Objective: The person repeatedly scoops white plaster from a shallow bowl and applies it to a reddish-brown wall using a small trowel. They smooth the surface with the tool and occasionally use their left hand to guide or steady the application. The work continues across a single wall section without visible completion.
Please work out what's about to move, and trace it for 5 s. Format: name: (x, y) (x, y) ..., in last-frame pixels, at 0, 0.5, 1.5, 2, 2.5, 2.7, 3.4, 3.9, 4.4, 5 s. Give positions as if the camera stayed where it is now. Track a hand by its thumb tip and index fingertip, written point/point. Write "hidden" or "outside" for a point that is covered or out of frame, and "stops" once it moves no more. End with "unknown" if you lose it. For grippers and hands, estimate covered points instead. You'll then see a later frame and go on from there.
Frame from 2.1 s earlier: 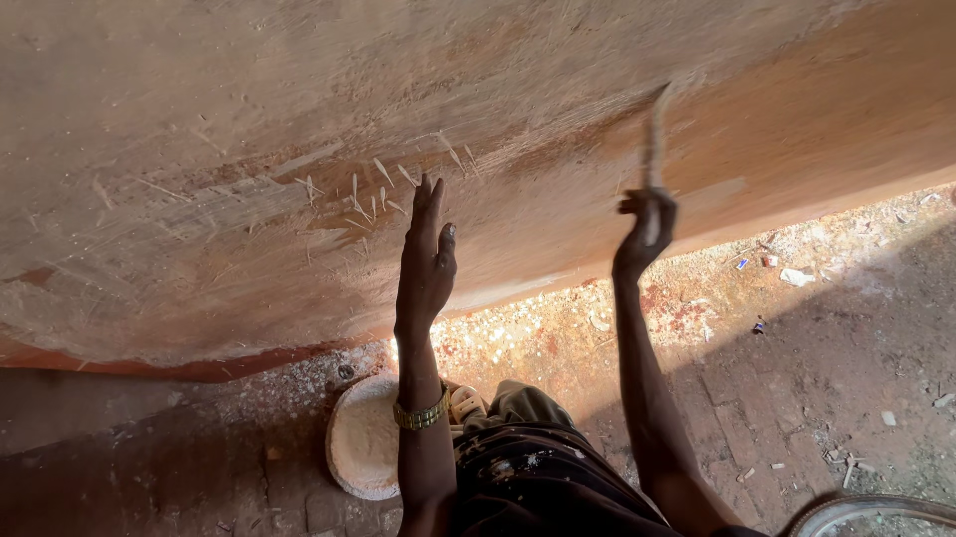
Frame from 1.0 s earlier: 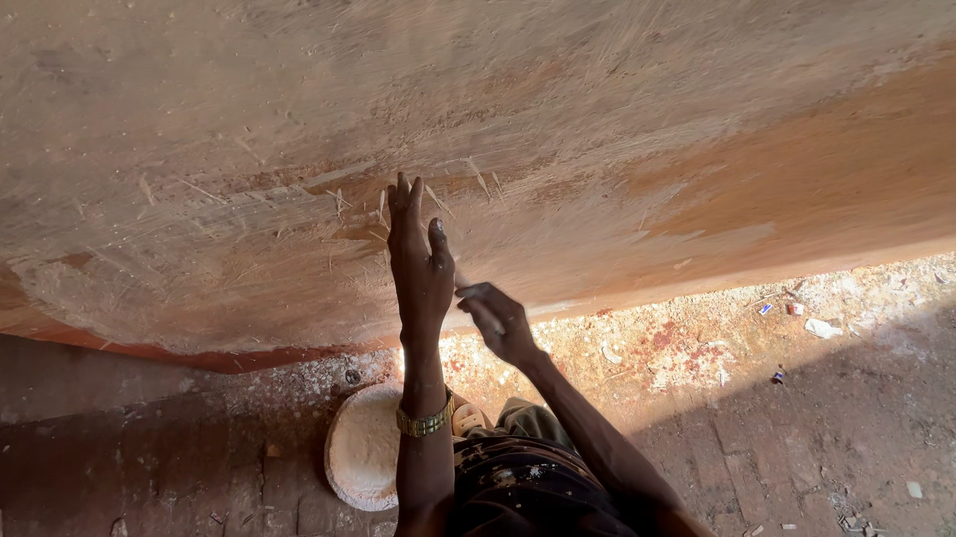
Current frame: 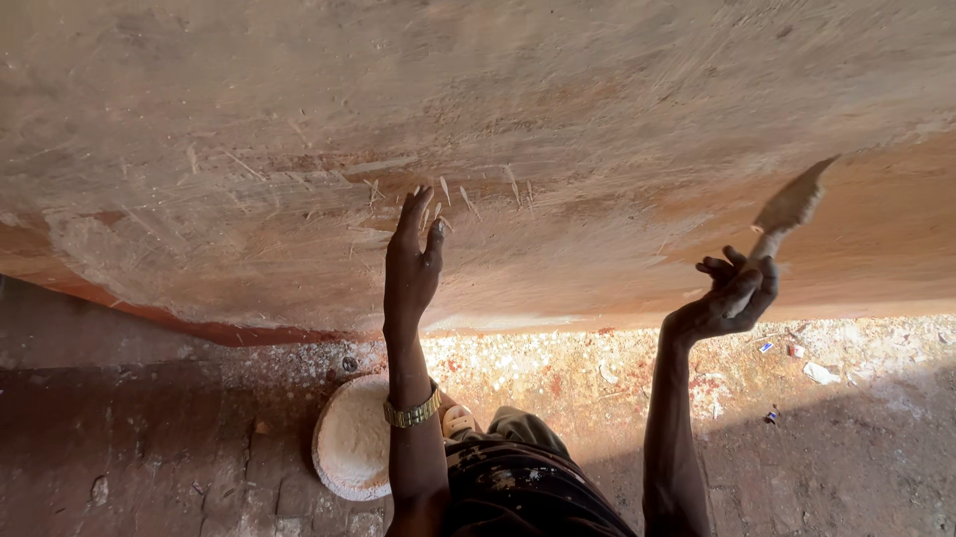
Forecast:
plaster-caked paintbrush: (777, 227) (496, 261) (786, 220) (500, 249) (574, 183) (489, 216) (462, 213) (634, 159) (717, 160) (696, 172)
left hand: (439, 223)/(428, 189) (430, 222)/(410, 185) (437, 223)/(407, 184) (437, 206)/(387, 168) (414, 220)/(392, 179) (404, 221)/(393, 176) (402, 212)/(394, 154) (410, 198)/(405, 162) (379, 219)/(372, 186) (404, 216)/(406, 184)
right hand: (760, 278)/(765, 256) (515, 303)/(509, 290) (754, 259)/(759, 241) (526, 291)/(513, 284) (573, 235)/(563, 228) (526, 259)/(508, 260) (495, 259)/(483, 256) (628, 214)/(635, 196) (728, 208)/(726, 193) (713, 228)/(687, 217)

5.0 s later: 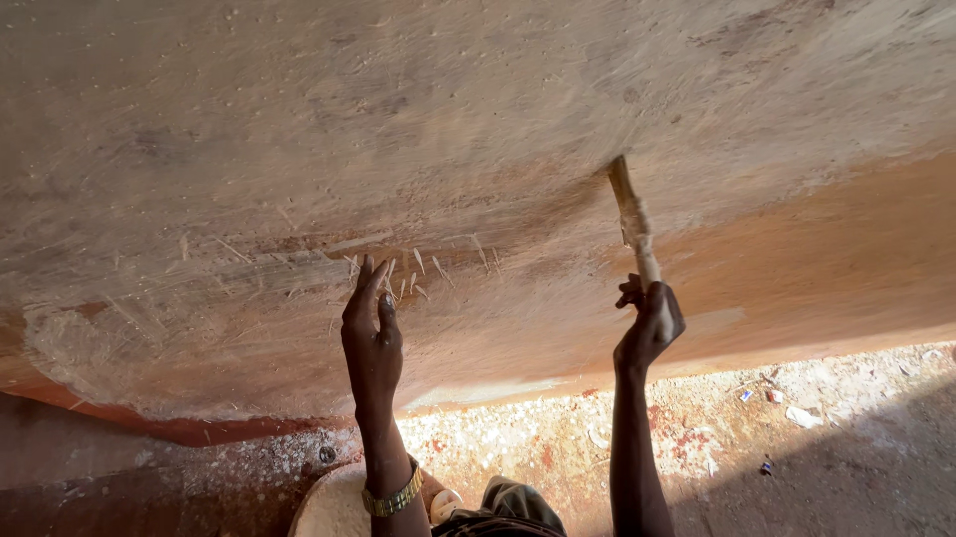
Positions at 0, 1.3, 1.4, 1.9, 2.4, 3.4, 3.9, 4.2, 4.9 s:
plaster-caked paintbrush: (639, 236) (575, 239) (499, 266) (635, 212) (689, 208) (534, 298) (461, 455) (425, 495) outside
left hand: (385, 290)/(385, 262) (423, 274)/(418, 241) (428, 271)/(420, 237) (414, 282)/(392, 242) (363, 293)/(334, 259) (332, 425)/(284, 407) outside outside outside
right hand: (662, 283)/(639, 275) (582, 283)/(575, 283) (522, 311)/(522, 306) (630, 256)/(613, 253) (681, 261)/(661, 254) (567, 331)/(543, 330) (490, 445)/(479, 464) (443, 486)/(438, 503) outside

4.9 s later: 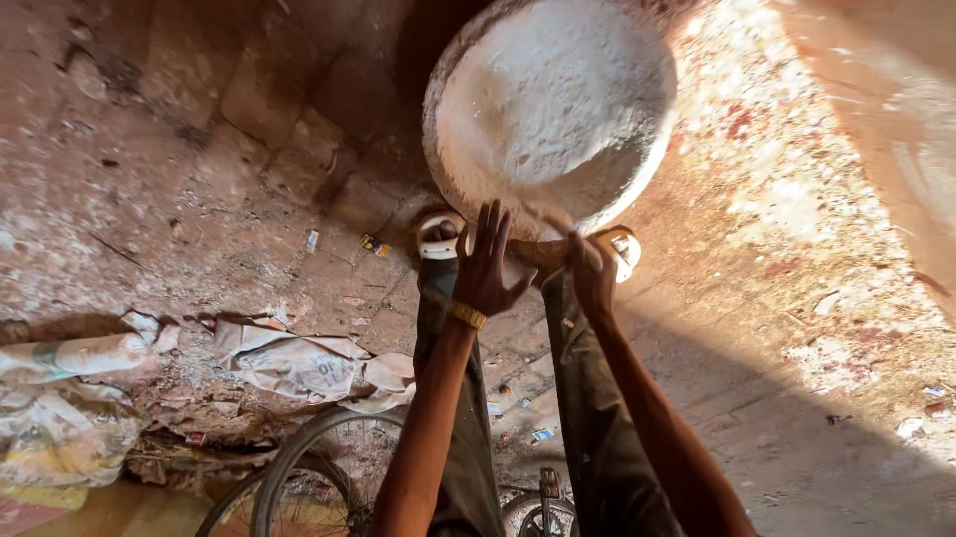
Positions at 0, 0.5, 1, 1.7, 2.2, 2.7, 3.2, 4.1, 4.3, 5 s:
plaster-caked paintbrush: (550, 218) (511, 119) (536, 149) (842, 328) hidden hidden hidden hidden hidden hidden
left hand: (549, 261)/(513, 189) (520, 167)/(466, 84) (543, 246)/(518, 185) (631, 357)/(622, 212) unknown
right hand: (570, 214)/(558, 216) (513, 138)/(522, 148) (562, 138)/(540, 161) (848, 397)/(799, 367) unknown

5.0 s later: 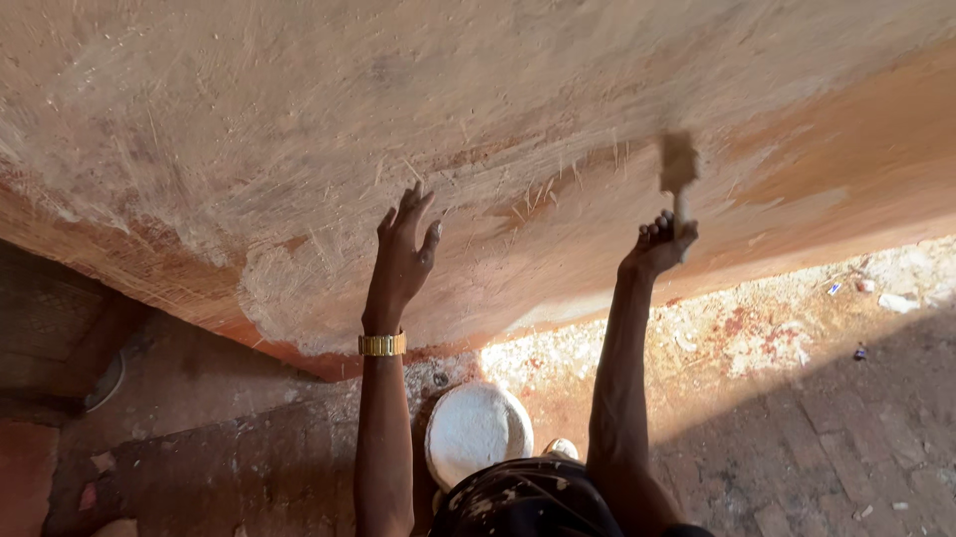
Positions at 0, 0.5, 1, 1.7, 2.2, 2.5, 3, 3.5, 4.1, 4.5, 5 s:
plaster-caked paintbrush: (678, 182) (499, 250) (562, 208) (444, 260) (550, 387) (552, 464) (551, 468) (523, 472) (506, 445) (574, 283) hidden
left hand: (438, 227)/(431, 193) (466, 204)/(472, 191) (444, 230)/(430, 212) (399, 280)/(398, 260) (451, 397)/(443, 380) (463, 441)/(451, 425) (486, 501)/(475, 486) (481, 492)/(484, 491) (494, 365)/(497, 363) (482, 388)/(482, 384) (454, 305)/(450, 293)
right hand: (708, 206)/(671, 198) (537, 244)/(514, 262) (592, 217)/(563, 221) (465, 250)/(452, 270) (571, 379)/(551, 404) (564, 448)/(558, 470) (556, 461)/(557, 483) (527, 462)/(537, 476) (507, 431)/(517, 434) (605, 300)/(597, 308) (561, 225)/(557, 228)

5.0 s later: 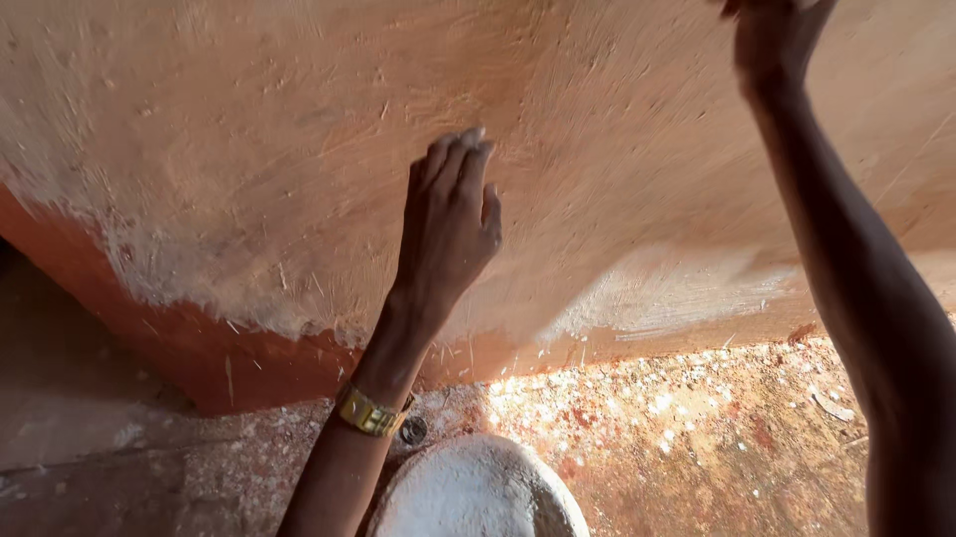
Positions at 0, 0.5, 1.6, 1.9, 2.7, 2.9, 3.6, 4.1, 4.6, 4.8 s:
plaster-caked paintbrush: hidden hidden outside outside outside (645, 23) outside (620, 0) outside outside
left hand: (485, 184)/(484, 144) outside outside outside outside outside outside outside outside outside
right hand: outside/(717, 20) outside outside outside outside outside/(701, 15) outside outside/(687, 16) outside (714, 41)/(685, 70)

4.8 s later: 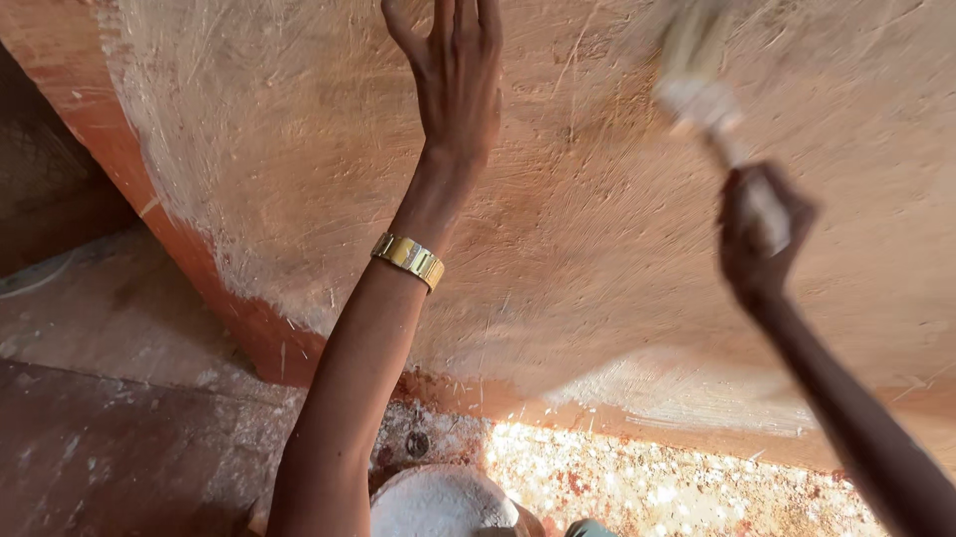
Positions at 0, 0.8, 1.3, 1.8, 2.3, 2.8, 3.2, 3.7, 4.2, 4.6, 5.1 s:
plaster-caked paintbrush: (705, 116) (559, 329) (742, 287) (441, 331) (530, 529) outside outside outside outside outside outside
left hand: (459, 64)/outside (372, 280)/(323, 236) (397, 334)/(369, 276) (309, 324)/(304, 287) (454, 409)/(461, 399) outside outside/(567, 519) outside/(500, 536) outside outside (429, 520)/(444, 508)
right hand: (752, 189)/(727, 202) (572, 374)/(584, 384) (724, 315)/(704, 339) (452, 350)/(462, 378) outside outside outside outside outside outside outside

